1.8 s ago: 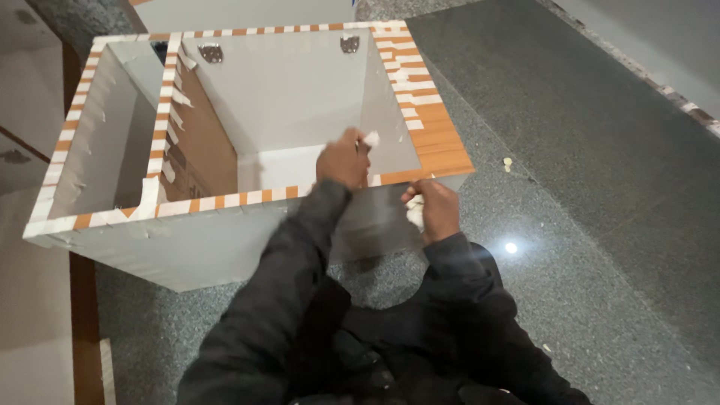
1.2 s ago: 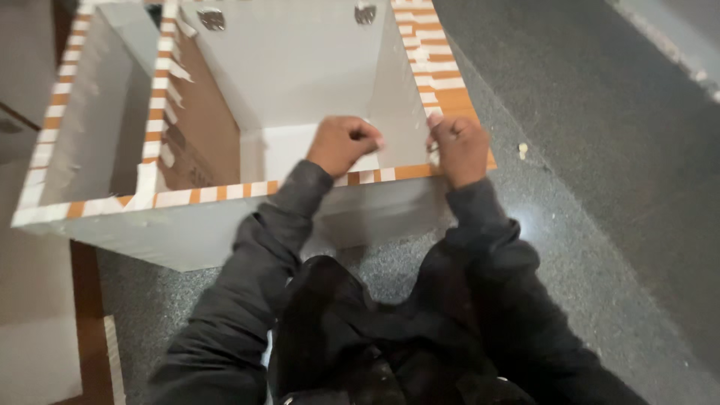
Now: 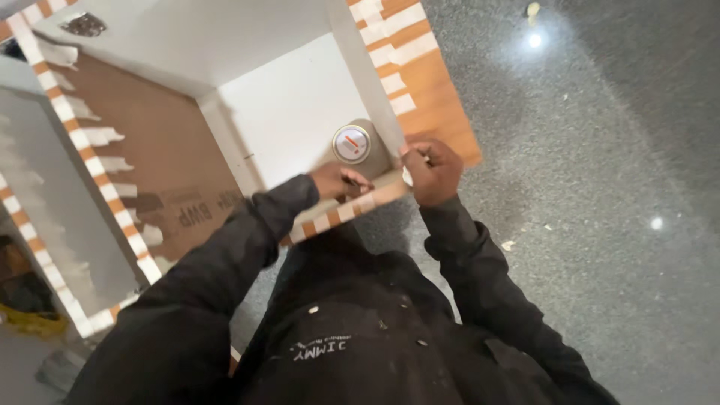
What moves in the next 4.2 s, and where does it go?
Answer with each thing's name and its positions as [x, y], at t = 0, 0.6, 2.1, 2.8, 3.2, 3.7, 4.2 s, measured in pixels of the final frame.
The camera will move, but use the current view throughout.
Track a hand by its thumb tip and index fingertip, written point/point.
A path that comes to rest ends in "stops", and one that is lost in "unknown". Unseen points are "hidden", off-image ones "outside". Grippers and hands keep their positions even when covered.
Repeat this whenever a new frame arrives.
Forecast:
crumpled wad of masking tape: [407, 175] [398, 223] [365, 213] [385, 244] [363, 244] [375, 259] [201, 135]
left hand: [363, 190]/[368, 189] [386, 170]/[381, 171] [354, 170]/[360, 171] [351, 182]/[353, 183] [343, 183]/[345, 183] [300, 207]/[305, 201] [193, 163]/[142, 139]
right hand: [406, 154]/[408, 161] [398, 181]/[384, 201] [354, 176]/[347, 193] [383, 229]/[371, 220] [354, 208]/[345, 225] [362, 245]/[363, 244] [162, 98]/[188, 118]

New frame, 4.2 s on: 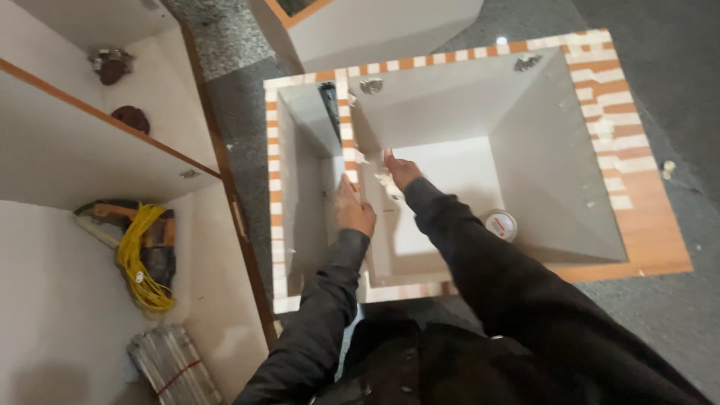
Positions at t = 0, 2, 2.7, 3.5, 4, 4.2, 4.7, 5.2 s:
crumpled wad of masking tape: [387, 182] hidden hidden [366, 170] [359, 167] [371, 159] [366, 142] [348, 148]
bunch of peeled masking tape strips: hidden [279, 167] [343, 117] [329, 141] [316, 156] [320, 158] [342, 145] [332, 138]
left hand: [364, 202]/[339, 172] [297, 172]/[286, 160] [339, 109]/[343, 113] [346, 156]/[337, 128] [337, 170]/[318, 146] [338, 169]/[321, 144] [349, 160]/[334, 130] [335, 144]/[328, 144]
right hand: [380, 148]/[378, 168] [481, 260]/[490, 263] [518, 214]/[537, 222] [361, 145]/[357, 145] [347, 148]/[346, 147] [354, 138]/[351, 141] [345, 133]/[345, 132] [342, 128]/[345, 130]

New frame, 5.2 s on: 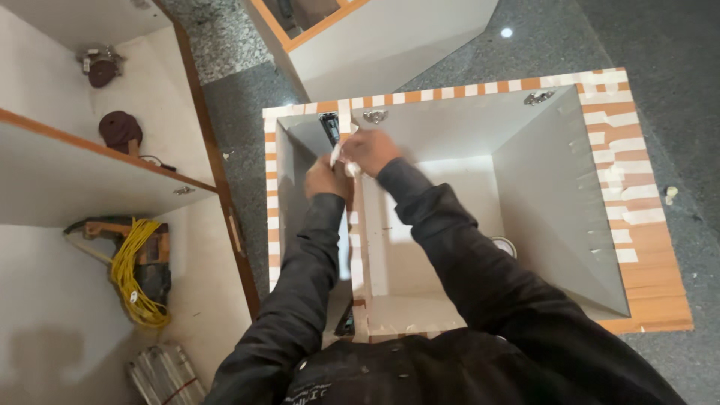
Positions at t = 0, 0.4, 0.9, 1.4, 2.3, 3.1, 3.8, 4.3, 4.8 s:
crumpled wad of masking tape: [353, 168] [364, 202] [371, 177] [366, 141] [350, 114] [395, 73] hidden hidden hidden
bunch of peeled masking tape strips: [336, 153] [322, 183] [340, 164] [321, 210] [323, 177] [331, 123] hidden hidden [325, 163]
left hand: [340, 160]/[332, 159] [335, 182]/[330, 179] [345, 162]/[338, 165] [318, 198]/[324, 197] [312, 166]/[312, 166] [339, 110]/[336, 126] [411, 162]/[405, 162] unknown
right hand: [347, 148]/[351, 149] [348, 179]/[344, 176] [361, 151]/[362, 154] [353, 115]/[351, 124] [352, 111]/[351, 102] [397, 53]/[395, 63] [417, 162]/[420, 159] unknown

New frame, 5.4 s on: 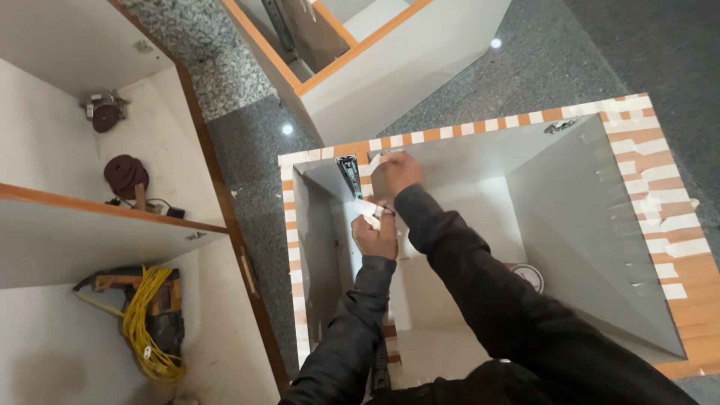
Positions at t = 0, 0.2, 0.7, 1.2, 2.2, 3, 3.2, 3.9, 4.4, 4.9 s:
bunch of peeled masking tape strips: [368, 211] [358, 177] [385, 148] [394, 138] [339, 210] [362, 161] [355, 168] [355, 175] [349, 162] [358, 200]
left hand: [384, 211]/[381, 207] [372, 184]/[358, 177] [381, 156]/[374, 159] [387, 149]/[381, 152] [356, 198]/[364, 198] [376, 163]/[375, 167] [378, 168]/[379, 166] [380, 171]/[381, 170] [362, 173]/[361, 175] [376, 203]/[377, 198]
right hand: [376, 172]/[379, 169] [370, 168]/[371, 161] [384, 209]/[393, 180] [372, 231]/[392, 181] [381, 227]/[400, 178] [385, 212]/[402, 173] [388, 213]/[398, 188] [386, 224]/[398, 193] [378, 173]/[378, 166] [481, 192]/[475, 203]

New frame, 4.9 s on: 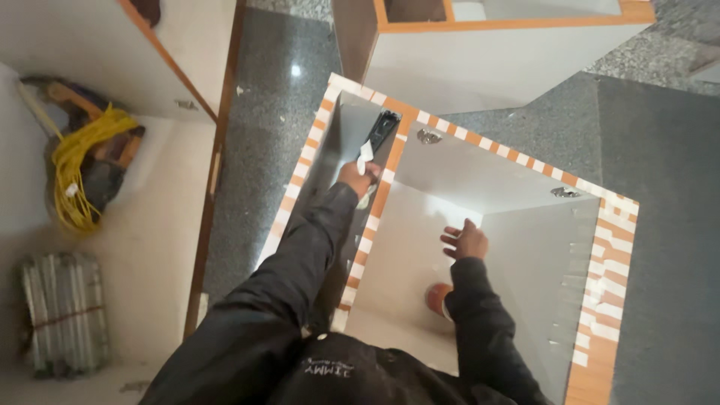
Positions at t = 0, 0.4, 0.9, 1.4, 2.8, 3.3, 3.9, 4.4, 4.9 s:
bunch of peeled masking tape strips: [364, 161] [349, 177] [342, 169] [331, 183] hidden hidden hidden hidden hidden
crumpled white masking tape strips: hidden [404, 169] [392, 204] [374, 173] [408, 291] [396, 281] [383, 270] [378, 203] [407, 273]
left hand: [378, 173]/[381, 168] [364, 175]/[365, 176] [355, 171]/[353, 174] [352, 169]/[353, 175] [353, 221]/[355, 215] unknown
right hand: [466, 213]/[455, 220] [390, 158]/[391, 154] [377, 196]/[383, 209] [379, 180]/[379, 178] [422, 300]/[418, 281] [396, 279]/[400, 285] [393, 272]/[402, 274] [365, 215]/[368, 204] [405, 260]/[418, 270]

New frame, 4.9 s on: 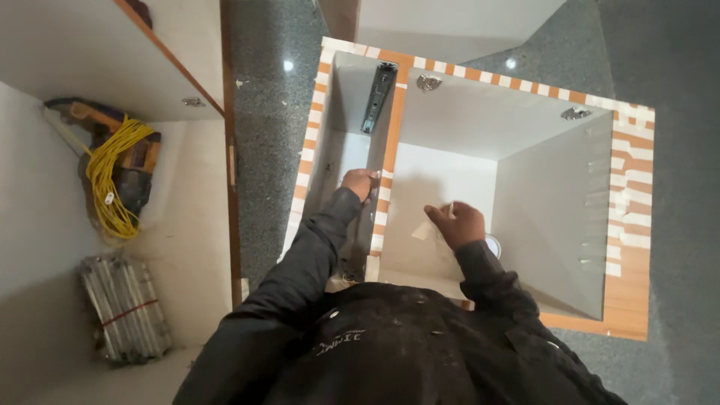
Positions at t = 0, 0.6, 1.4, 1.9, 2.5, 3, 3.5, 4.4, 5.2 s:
crumpled white masking tape strips: [433, 223] [455, 212] [428, 232] [402, 222] [400, 221] [393, 287] [442, 282] [376, 294] [390, 305]
left hand: [374, 173]/[377, 176] [374, 189]/[376, 186] [369, 208]/[372, 203] [369, 211]/[367, 199] [379, 213]/[375, 210] [362, 255]/[357, 257] [371, 271]/[368, 270] [367, 276]/[365, 264] [349, 244]/[343, 245]
right hand: [429, 210]/[444, 218] [451, 190]/[457, 198] [429, 213]/[432, 214] [392, 218]/[406, 214] [406, 214]/[414, 209] [388, 271]/[390, 247] [417, 273]/[418, 266] [372, 285]/[372, 273] [393, 290]/[394, 290]

